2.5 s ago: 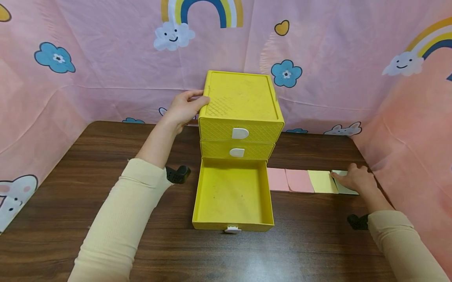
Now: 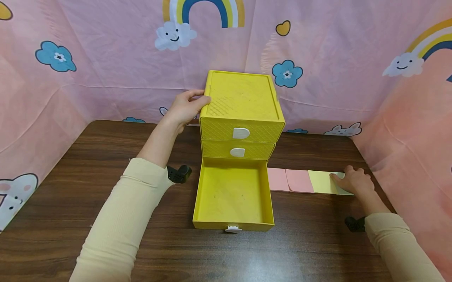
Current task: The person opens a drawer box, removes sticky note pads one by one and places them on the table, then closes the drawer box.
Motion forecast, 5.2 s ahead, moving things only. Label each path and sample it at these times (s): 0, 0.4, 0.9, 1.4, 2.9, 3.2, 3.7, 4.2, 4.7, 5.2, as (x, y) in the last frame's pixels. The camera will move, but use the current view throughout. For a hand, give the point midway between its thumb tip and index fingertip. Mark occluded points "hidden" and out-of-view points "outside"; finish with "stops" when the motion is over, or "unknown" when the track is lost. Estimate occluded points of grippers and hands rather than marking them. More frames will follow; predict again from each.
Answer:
right hand: (333, 172) (332, 172) (332, 171) (327, 168) (288, 171) (277, 175) (261, 185) (244, 202) (233, 221) (230, 233)

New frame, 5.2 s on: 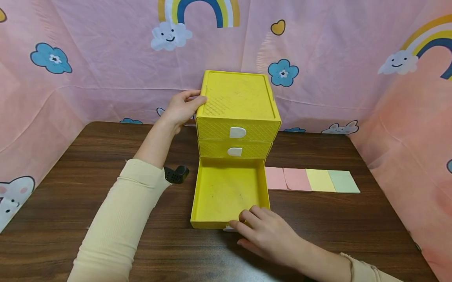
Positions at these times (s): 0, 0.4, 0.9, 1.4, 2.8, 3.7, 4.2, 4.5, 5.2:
yellow plastic drawer with white handle: (231, 195) (231, 195) (231, 195) (231, 195) (232, 192) (232, 184) (232, 180) (232, 177) (231, 172)
right hand: (227, 232) (223, 231) (223, 229) (228, 227) (230, 221) (230, 204) (230, 195) (230, 189) (228, 179)

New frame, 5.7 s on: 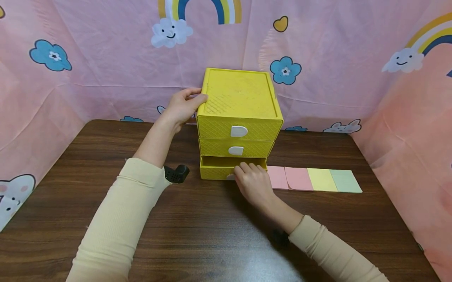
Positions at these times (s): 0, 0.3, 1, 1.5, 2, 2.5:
right hand: (230, 173) (231, 169) (232, 166) stops

